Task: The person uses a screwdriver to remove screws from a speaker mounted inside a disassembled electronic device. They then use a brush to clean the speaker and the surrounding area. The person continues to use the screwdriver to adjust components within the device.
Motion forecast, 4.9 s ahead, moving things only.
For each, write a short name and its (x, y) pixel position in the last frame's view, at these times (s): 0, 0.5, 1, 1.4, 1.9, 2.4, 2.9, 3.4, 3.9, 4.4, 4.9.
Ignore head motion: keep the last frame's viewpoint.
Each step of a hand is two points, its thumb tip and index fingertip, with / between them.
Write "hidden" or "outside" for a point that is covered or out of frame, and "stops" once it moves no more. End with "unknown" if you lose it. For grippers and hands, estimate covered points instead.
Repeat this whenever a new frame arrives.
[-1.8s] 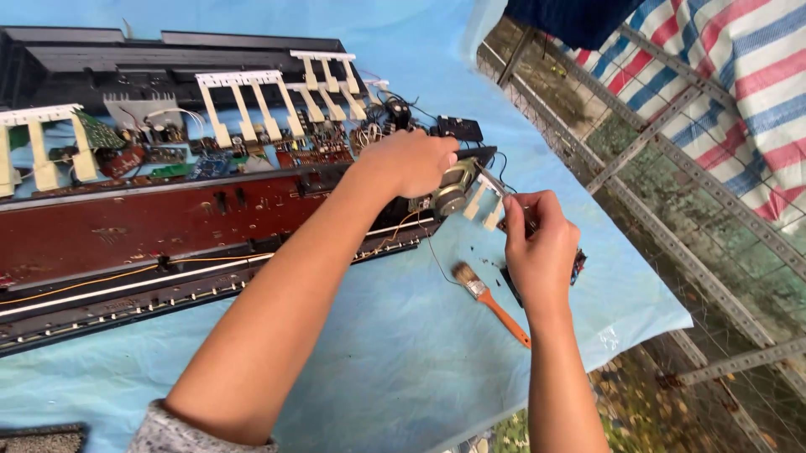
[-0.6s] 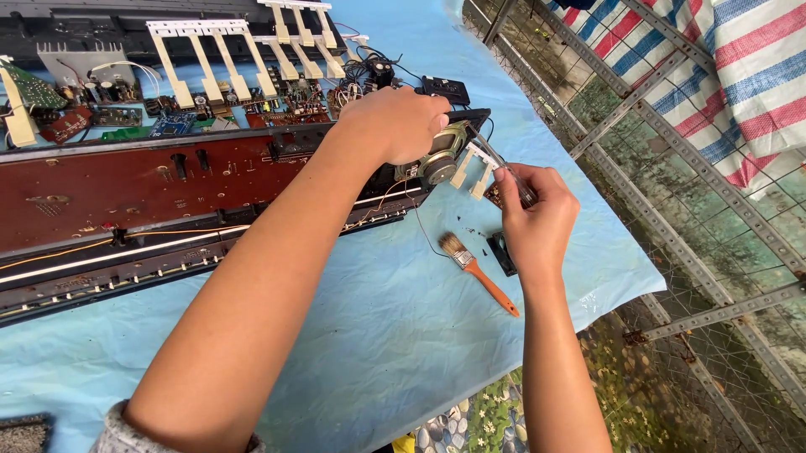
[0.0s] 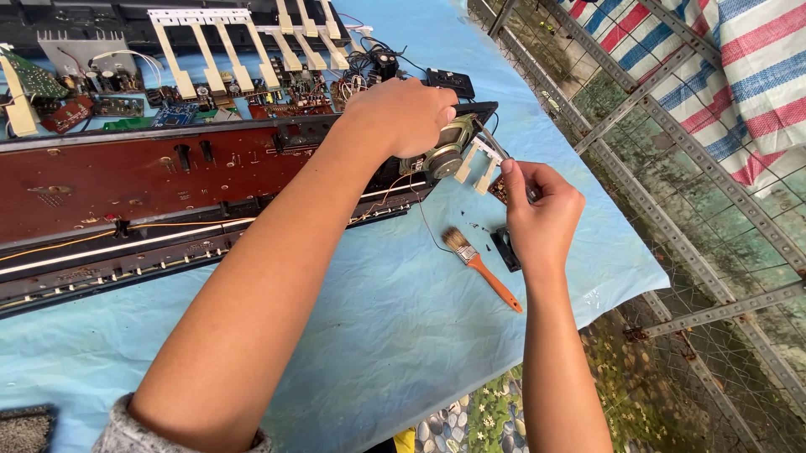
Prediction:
left hand: (445, 108)/(437, 119) (444, 108)/(440, 119) (443, 110)/(442, 118) (445, 109)/(443, 118) (446, 110)/(447, 117) (447, 111)/(445, 117) (451, 106)/(460, 101) (448, 106)/(460, 98) (448, 106)/(460, 96) (448, 111)/(460, 102) (448, 110)/(443, 114)
right hand: (509, 162)/(504, 182) (508, 163)/(506, 173) (507, 163)/(506, 174) (506, 163)/(504, 177) (507, 162)/(504, 178) (507, 164)/(506, 177) (511, 158)/(512, 170) (508, 157)/(513, 166) (518, 162)/(510, 184) (508, 165)/(521, 173) (512, 165)/(522, 184)

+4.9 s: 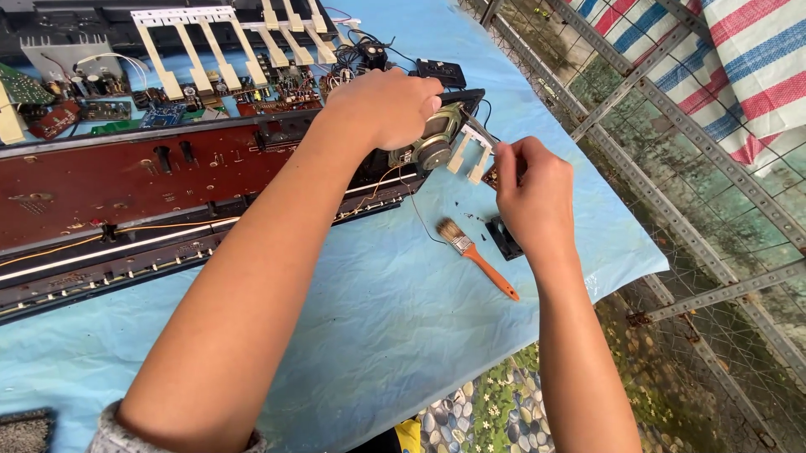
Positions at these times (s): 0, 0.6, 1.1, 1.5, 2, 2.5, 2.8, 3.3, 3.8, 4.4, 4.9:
clear-handled screwdriver: (495, 143) (499, 146) (490, 143) (488, 136) (483, 130) (478, 134) (480, 143) (493, 169) (517, 181) (480, 180) (483, 183)
right hand: (499, 153)/(511, 172) (498, 152)/(512, 156) (487, 151)/(501, 152) (491, 147)/(500, 153) (485, 133)/(498, 135) (474, 138)/(492, 136) (462, 136)/(469, 134) (458, 154)/(464, 146) (475, 174)/(478, 170) (442, 161)/(453, 163) (449, 164)/(456, 168)

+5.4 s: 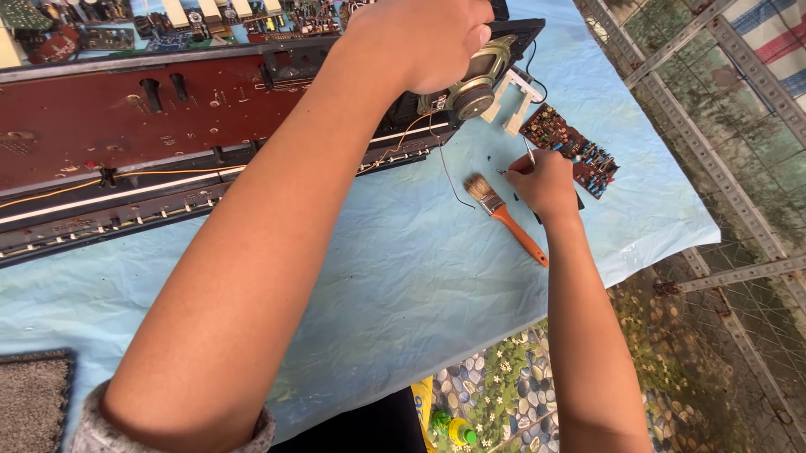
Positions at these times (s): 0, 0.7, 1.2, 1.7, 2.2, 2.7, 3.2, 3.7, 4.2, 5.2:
clear-handled screwdriver: (530, 156) (548, 163) (493, 161) (485, 133) (484, 131) (487, 119) (450, 135) (485, 118) (485, 120) (480, 116)
left hand: (475, 31)/(466, 43) (477, 29)/(468, 37) (473, 22)/(469, 32) (469, 24)/(468, 39) (467, 26)/(469, 40) (464, 27)/(469, 40) (472, 30)/(477, 33) stops
right hand: (516, 177)/(514, 178) (545, 178)/(540, 179) (494, 179)/(498, 165) (484, 140)/(484, 130) (478, 134)/(486, 126) (490, 126)/(507, 102) (450, 139)/(457, 131) (500, 132)/(499, 122) (497, 130)/(499, 120) (493, 128)/(490, 119)

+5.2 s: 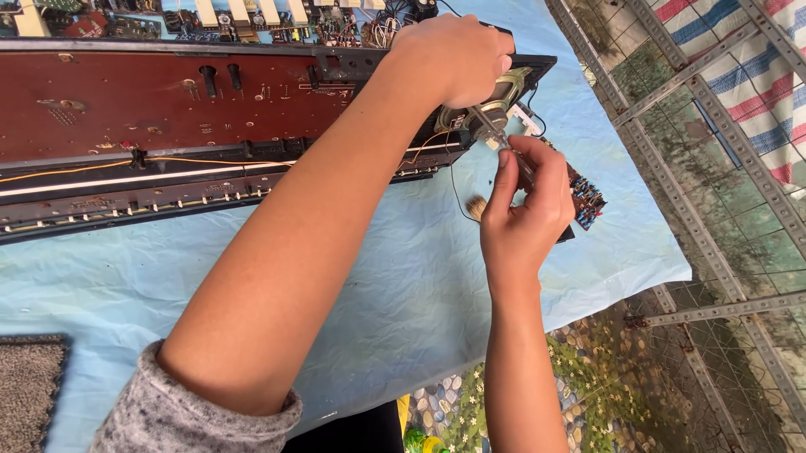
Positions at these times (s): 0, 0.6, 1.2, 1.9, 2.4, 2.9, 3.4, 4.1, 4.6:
right hand: (514, 155)/(512, 147) (523, 145)/(526, 125) (518, 153)/(513, 138) (520, 158)/(511, 152) (523, 157)/(511, 154) (524, 152)/(512, 148) (516, 159)/(510, 149) (518, 160)/(526, 144) (509, 157)/(533, 135)

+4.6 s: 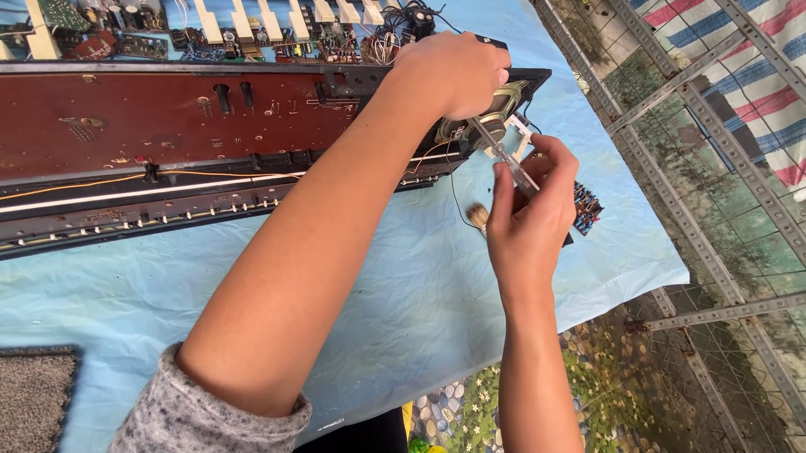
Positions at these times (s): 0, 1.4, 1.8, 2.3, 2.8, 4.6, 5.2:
clear-handled screwdriver: (509, 161) (518, 240) (535, 227) (477, 228) (514, 218) (515, 163) (521, 165)
black keyboard casing with red circuit board and speaker: (229, 142) (228, 146) (226, 145) (227, 145) (226, 140) (248, 113) (238, 118)
left hand: (490, 76)/(493, 78) (493, 73)/(481, 78) (491, 74)/(471, 91) (491, 75)/(471, 96) (490, 72)/(474, 89) (450, 95)/(464, 40) (454, 101)/(467, 49)
right hand: (508, 166)/(530, 145) (522, 249)/(524, 248) (530, 243)/(531, 230) (474, 234)/(476, 226) (505, 221)/(507, 216) (518, 170)/(524, 167) (539, 169)/(526, 176)

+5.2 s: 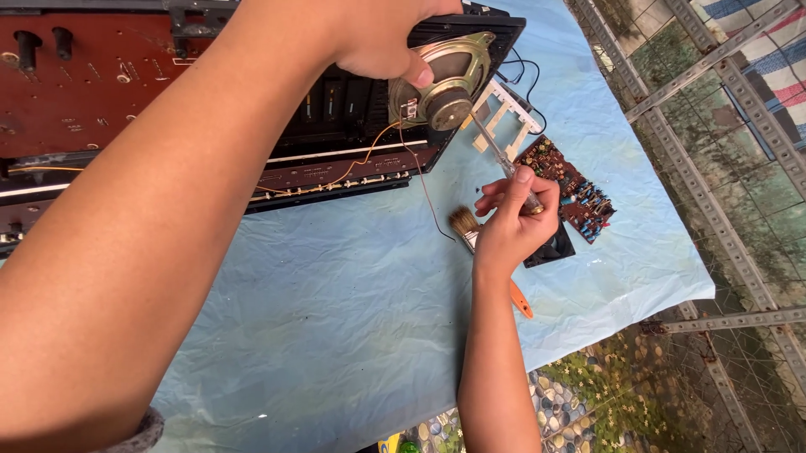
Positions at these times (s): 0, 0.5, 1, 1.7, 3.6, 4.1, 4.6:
clear-handled screwdriver: (506, 164) (506, 164) (514, 169) (502, 163) (488, 163) (489, 165) (513, 157)
black keyboard casing with red circuit board and speaker: (132, 107) (132, 113) (133, 113) (132, 110) hidden hidden (146, 125)
left hand: (420, 83)/(438, 14) (423, 89)/(441, 28) (426, 94)/(443, 39) (427, 89)/(448, 32) unknown
right hand: (527, 170)/(512, 178) (510, 175)/(518, 173) (549, 185)/(544, 182) (526, 179)/(516, 166) (507, 167)/(510, 155) (486, 164)/(513, 155) (489, 151)/(494, 153)

